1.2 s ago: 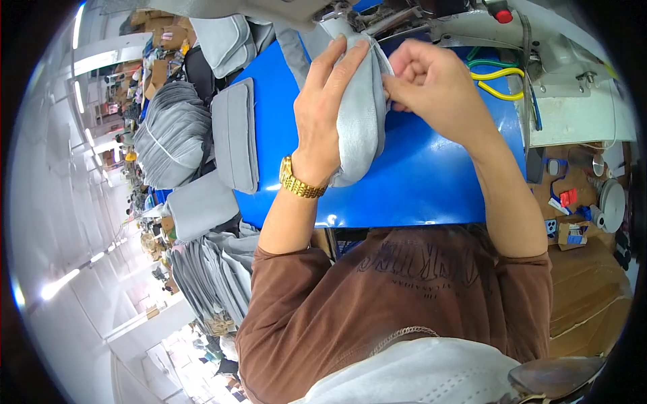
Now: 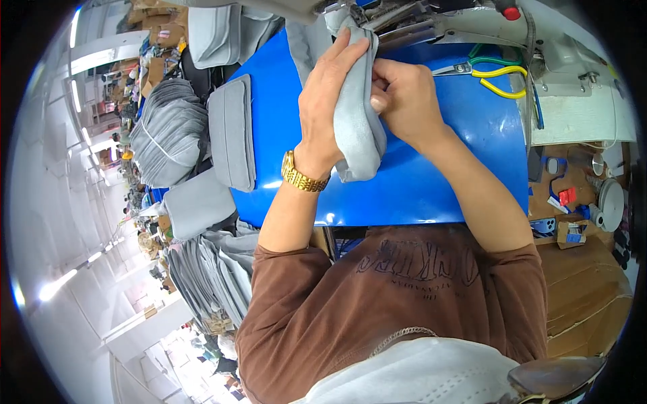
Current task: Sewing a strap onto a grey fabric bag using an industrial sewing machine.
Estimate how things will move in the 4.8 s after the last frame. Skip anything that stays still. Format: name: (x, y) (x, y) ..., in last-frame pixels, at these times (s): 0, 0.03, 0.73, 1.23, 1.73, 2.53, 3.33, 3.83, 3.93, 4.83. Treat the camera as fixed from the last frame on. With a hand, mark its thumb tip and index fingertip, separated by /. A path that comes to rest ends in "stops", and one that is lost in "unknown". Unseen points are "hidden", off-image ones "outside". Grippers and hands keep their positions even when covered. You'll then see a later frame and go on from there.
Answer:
grey fabric bag with strap: (354, 101) (353, 100) (356, 120) (378, 132) (374, 129) (355, 104) (349, 97) (353, 96) (353, 93) (359, 121)
left hand: (383, 94)/(370, 45) (382, 93)/(369, 45) (366, 74)/(362, 44) (377, 88)/(365, 51) (376, 86)/(362, 48) (370, 135)/(363, 109) (393, 149)/(398, 116) (378, 90)/(380, 54) (376, 85)/(376, 51) (372, 84)/(371, 49)
right hand: (353, 80)/(370, 84) (352, 80)/(369, 84) (362, 81)/(383, 91) (383, 67)/(411, 78) (391, 92)/(421, 99) (404, 143)/(436, 149) (396, 122)/(408, 140) (378, 67)/(384, 84) (374, 65)/(382, 79) (367, 60)/(372, 76)

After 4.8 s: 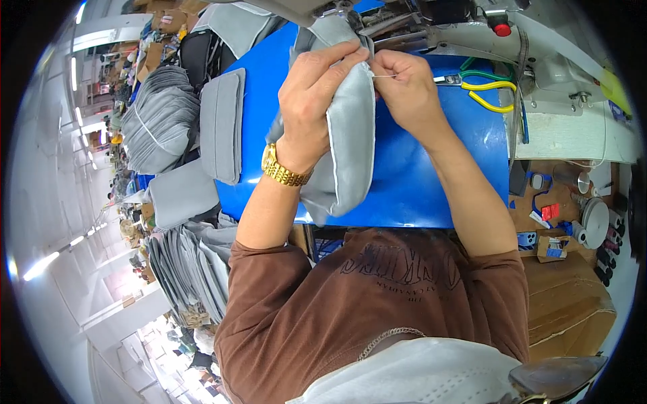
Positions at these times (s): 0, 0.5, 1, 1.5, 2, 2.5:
grey fabric bag with strap: (346, 121) (368, 144) (374, 140) (377, 140) (365, 132) (356, 100)
left hand: (362, 87)/(365, 53) (368, 86)/(368, 49) (349, 77)/(367, 53) (359, 84)/(370, 59) (377, 126)/(369, 93) (373, 77)/(366, 45)
right hand: (360, 64)/(363, 80) (369, 73)/(384, 86) (380, 90)/(404, 101) (387, 127)/(421, 130) (396, 161)/(427, 175) (386, 91)/(413, 109)

